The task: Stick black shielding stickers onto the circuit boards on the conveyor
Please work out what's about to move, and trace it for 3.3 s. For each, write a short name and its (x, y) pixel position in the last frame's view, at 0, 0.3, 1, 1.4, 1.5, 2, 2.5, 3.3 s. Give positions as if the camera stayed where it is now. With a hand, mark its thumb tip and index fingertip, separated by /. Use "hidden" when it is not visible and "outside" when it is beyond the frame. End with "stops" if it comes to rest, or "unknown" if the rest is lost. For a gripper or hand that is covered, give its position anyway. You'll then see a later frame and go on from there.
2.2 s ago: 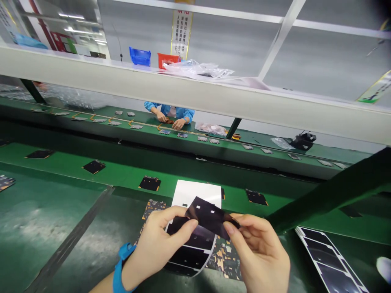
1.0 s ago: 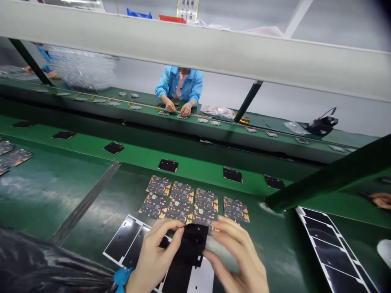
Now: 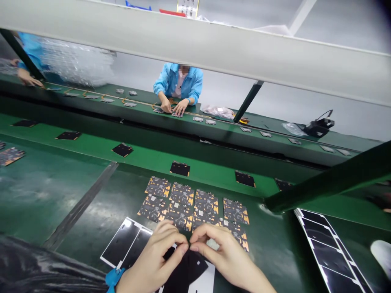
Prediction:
black shielding sticker: (191, 264) (184, 247) (180, 270) (178, 270) (178, 270) (178, 271) (178, 261) (182, 238)
left hand: (184, 244)/(186, 254) (177, 242)/(186, 246) (170, 289)/outside (175, 289)/outside (173, 289)/outside (175, 289)/outside (172, 280)/(177, 288) (164, 239)/(160, 228)
right hand: (192, 245)/(193, 249) (196, 246)/(187, 241) (181, 291)/outside outside outside outside (185, 284)/(182, 288) (195, 252)/(194, 254)

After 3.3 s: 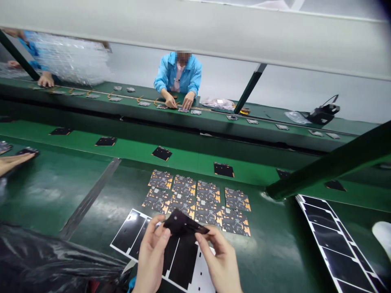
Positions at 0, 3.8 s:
black shielding sticker: (185, 225) (213, 197)
left hand: (167, 225)/(164, 217) (193, 210)/(196, 202)
right hand: (198, 236)/(197, 238) (222, 197)/(225, 199)

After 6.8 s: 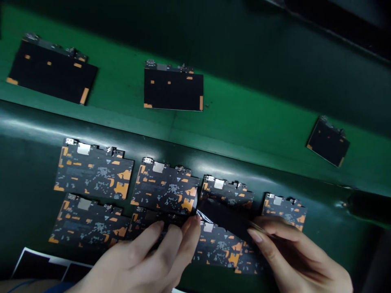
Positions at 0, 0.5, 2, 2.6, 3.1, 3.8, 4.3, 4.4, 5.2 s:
black shielding sticker: (227, 217) (230, 211) (229, 224) (250, 282) outside (253, 286) outside hidden hidden
circuit board: (227, 196) (227, 196) (227, 196) (227, 196) (227, 196) (227, 196) (227, 212) (233, 230) hidden
left hand: (177, 260)/(183, 246) (179, 269)/(187, 244) (193, 256)/(195, 224) (200, 235)/(211, 209) (195, 237)/(207, 213) (190, 239)/(201, 213) unknown
right hand: (252, 231)/(260, 236) (250, 224)/(258, 230) (229, 231)/(233, 197) (233, 224)/(228, 189) (238, 226)/(227, 192) (238, 222)/(223, 193) (221, 202)/(232, 177) (227, 200)/(239, 188) unknown

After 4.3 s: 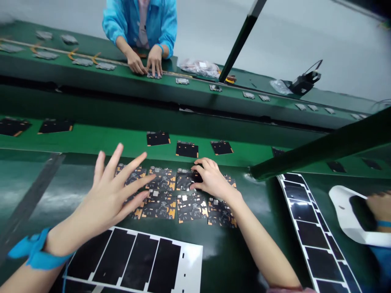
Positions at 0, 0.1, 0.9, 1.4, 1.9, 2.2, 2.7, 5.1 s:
white backing sheet of black stickers: (134, 260) (134, 260) (134, 260) (138, 267) (151, 267) (154, 271) (155, 292) (46, 210)
black shielding sticker: (188, 181) (187, 180) (194, 154) stops
black shielding sticker: (165, 265) (165, 265) (165, 265) (165, 269) (156, 239) (152, 247) (162, 245) (181, 170)
black shielding sticker: (140, 261) (140, 261) hidden hidden (153, 265) (157, 272) (168, 273) hidden
circuit board: (188, 180) (188, 179) (194, 153) stops
left hand: (141, 189)/(153, 178) (121, 211)/(132, 198) (158, 269)/(153, 253) (160, 271)/(153, 259) (155, 283)/(159, 237) (161, 261)/(162, 268) (160, 259)/(157, 265) (82, 190)/(114, 199)
right hand: (192, 187)/(192, 171) (193, 183)/(194, 173) (180, 214)/(174, 204) (180, 261)/(172, 245) (169, 265)/(162, 231) (175, 265)/(154, 251) (171, 259)/(179, 289) (189, 169)/(192, 172)

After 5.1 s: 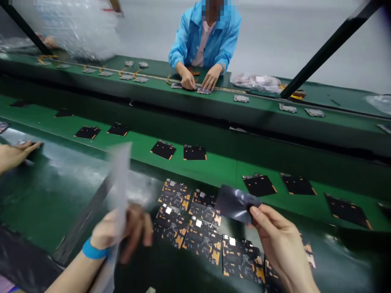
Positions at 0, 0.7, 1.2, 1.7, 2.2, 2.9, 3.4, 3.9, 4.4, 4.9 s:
white backing sheet of black stickers: (118, 216) outside hidden hidden hidden hidden hidden hidden outside (199, 265)
black shielding sticker: (237, 204) (260, 215) (220, 232) (215, 233) (216, 235) (216, 234) (215, 234) (215, 230) (205, 220) (204, 167)
circuit board: (205, 207) (212, 227) (212, 226) (212, 226) (212, 226) (212, 226) (212, 226) (212, 226) (205, 219) (204, 166)
left hand: (147, 206)/(165, 217) outside/(214, 282) outside/(219, 279) outside/(216, 280) outside/(216, 278) outside/(218, 279) outside/(217, 280) (205, 286)/(199, 286) outside (197, 239)/(204, 243)
right hand: (252, 209)/(253, 211) (275, 221)/(276, 218) (233, 231)/(242, 252) (232, 235)/(236, 244) (232, 239)/(239, 247) (232, 237)/(239, 247) (230, 236)/(237, 246) (229, 235)/(232, 241) (222, 234)/(212, 218) (233, 174)/(227, 158)

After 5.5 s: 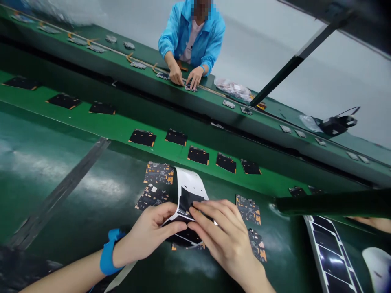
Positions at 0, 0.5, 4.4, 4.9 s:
black shielding sticker: (191, 203) (184, 216) (195, 243) (192, 238)
left hand: (186, 223)/(186, 219) (185, 231)/(184, 243) unknown
right hand: (196, 222)/(191, 211) (197, 228)/(188, 229) (207, 238)/(211, 245) (202, 233)/(208, 242)

